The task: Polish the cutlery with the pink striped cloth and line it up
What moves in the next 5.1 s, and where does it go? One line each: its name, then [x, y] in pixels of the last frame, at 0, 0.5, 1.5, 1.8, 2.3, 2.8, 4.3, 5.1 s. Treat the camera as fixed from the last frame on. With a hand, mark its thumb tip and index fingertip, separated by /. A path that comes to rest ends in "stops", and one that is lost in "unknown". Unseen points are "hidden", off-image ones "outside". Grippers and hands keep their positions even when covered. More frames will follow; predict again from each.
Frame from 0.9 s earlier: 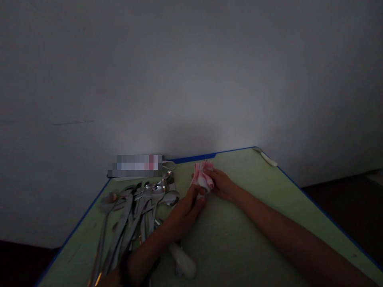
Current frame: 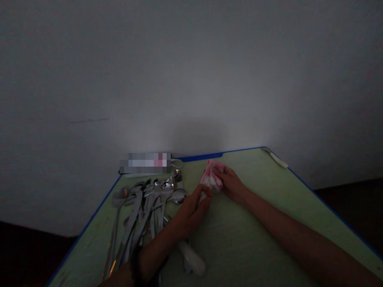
pink striped cloth: [212, 175] [216, 172] [214, 171] [218, 170] [217, 171] [213, 171] [217, 172] [210, 196]
white-handled fork: [206, 190] [213, 186] [202, 177] [215, 185] [214, 187] [210, 174] [214, 184] [196, 191]
left hand: [209, 199]/[211, 199] [211, 197]/[221, 192] [195, 184]/[197, 183] [214, 198]/[212, 198] [215, 198]/[210, 215] [206, 186]/[210, 197] [216, 199]/[209, 213] unknown
right hand: [214, 170]/[211, 169] [221, 161]/[213, 164] [219, 169]/[217, 166] [221, 161]/[217, 164] [219, 167]/[217, 167] [218, 169]/[217, 167] [218, 165]/[215, 169] [207, 200]/[208, 200]

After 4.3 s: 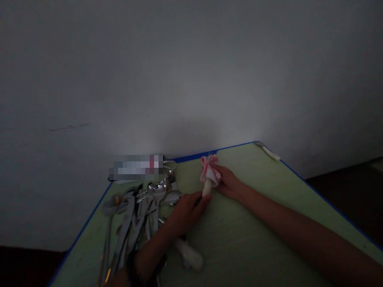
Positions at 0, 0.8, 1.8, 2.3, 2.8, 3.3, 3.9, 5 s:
pink striped cloth: [210, 171] [204, 195] [210, 166] [208, 171] [209, 168] [209, 167] [211, 165] [207, 177]
white-handled fork: [208, 183] [190, 191] [207, 174] [203, 182] [203, 181] [204, 180] [205, 179] [188, 179]
right hand: [210, 163]/[208, 167] [202, 199]/[203, 199] [215, 158]/[212, 167] [209, 163]/[204, 170] [212, 162]/[207, 170] [213, 159]/[209, 165] [212, 160]/[210, 163] [205, 172]/[202, 181]

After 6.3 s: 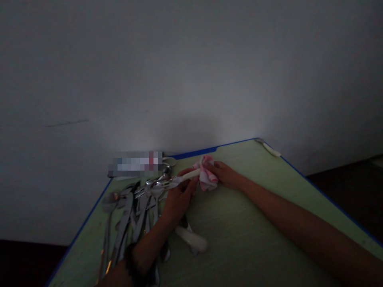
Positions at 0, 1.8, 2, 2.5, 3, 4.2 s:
pink striped cloth: [206, 174] [210, 157] [209, 162] [204, 162] [204, 158] [205, 165]
white-handled fork: [187, 176] [202, 177] [203, 177] [202, 180] [198, 173] [205, 183]
left hand: [198, 179]/[199, 186] [200, 183]/[208, 186] [202, 183]/[208, 186] [204, 186]/[209, 189] [201, 182]/[205, 187] [208, 193]/[211, 194]
right hand: [206, 165]/[203, 176] [215, 150]/[206, 155] [215, 152]/[208, 158] [207, 164]/[206, 161] [218, 150]/[208, 153] [207, 166]/[206, 163]

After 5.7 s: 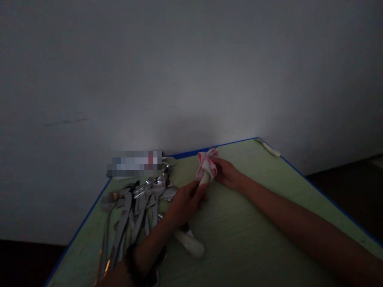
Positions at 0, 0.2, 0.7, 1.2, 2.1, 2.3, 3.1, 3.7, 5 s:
pink striped cloth: [207, 163] [208, 163] [201, 169] [201, 170] [203, 164] [208, 159] [209, 160] [204, 164] [205, 167]
white-handled fork: [205, 178] [205, 177] [200, 170] [200, 173] [201, 174] [205, 175] [204, 176] [201, 177] [202, 179]
left hand: [206, 186]/[206, 198] [205, 187]/[208, 197] [202, 183]/[203, 198] [201, 182]/[200, 197] [203, 183]/[203, 190] [205, 186]/[203, 194] [204, 186]/[203, 195] [202, 183]/[202, 193] [204, 186]/[205, 186]
right hand: [209, 158]/[207, 161] [209, 157]/[207, 162] [203, 166]/[203, 170] [206, 164]/[204, 170] [208, 159]/[207, 163] [211, 155]/[210, 157] [212, 154]/[209, 156] [208, 158]/[207, 161] [206, 161]/[206, 164]

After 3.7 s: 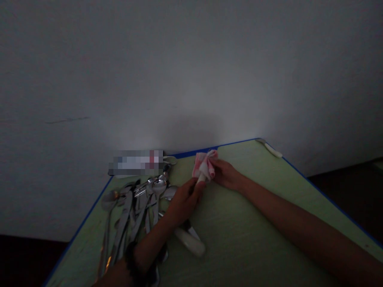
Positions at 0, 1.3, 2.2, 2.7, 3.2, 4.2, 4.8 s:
pink striped cloth: [205, 164] [206, 166] [202, 173] [205, 169] [206, 167] [209, 194] [210, 199]
white-handled fork: [202, 177] [202, 178] [199, 165] [205, 170] [201, 177] [200, 169] [250, 156]
left hand: [203, 183]/[202, 193] [204, 186]/[206, 186] [201, 183]/[204, 188] [207, 191]/[204, 198] [203, 186]/[204, 191] [198, 182]/[203, 186] [206, 189]/[208, 192]
right hand: [209, 157]/[208, 161] [207, 161]/[207, 164] [203, 173]/[199, 173] [206, 161]/[204, 166] [205, 163]/[202, 163] [198, 176]/[200, 181] [247, 159]/[250, 158]

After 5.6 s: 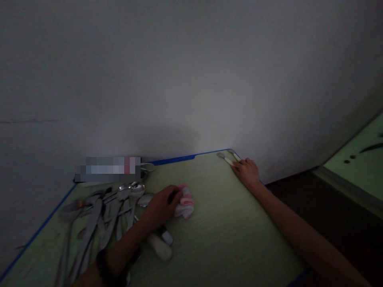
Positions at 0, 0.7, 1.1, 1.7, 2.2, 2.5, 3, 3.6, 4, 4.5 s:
pink striped cloth: [184, 203] [185, 202] [185, 202] [185, 202] [185, 201] [185, 202] [174, 205] [161, 214] [174, 195] [178, 190]
white-handled fork: [156, 243] [156, 243] [156, 243] [156, 243] [156, 243] [156, 243] [156, 243] [156, 243] [156, 243] [162, 231]
left hand: [182, 194]/[183, 195] [181, 194]/[182, 195] [182, 194]/[183, 195] [182, 194]/[183, 195] [182, 193]/[183, 195] [182, 194]/[183, 195] [150, 191]/[147, 194] [111, 220]/[106, 217] [152, 224]/[145, 224] [148, 228]/[161, 223]
right hand: [234, 167]/[233, 163] [236, 164]/[237, 163] [236, 164]/[235, 162] [237, 164]/[238, 162] [237, 163]/[238, 160] [230, 166]/[231, 162] [169, 199]/[168, 190] [153, 250]/[152, 220] [168, 198]/[170, 193] [174, 212]/[174, 197]

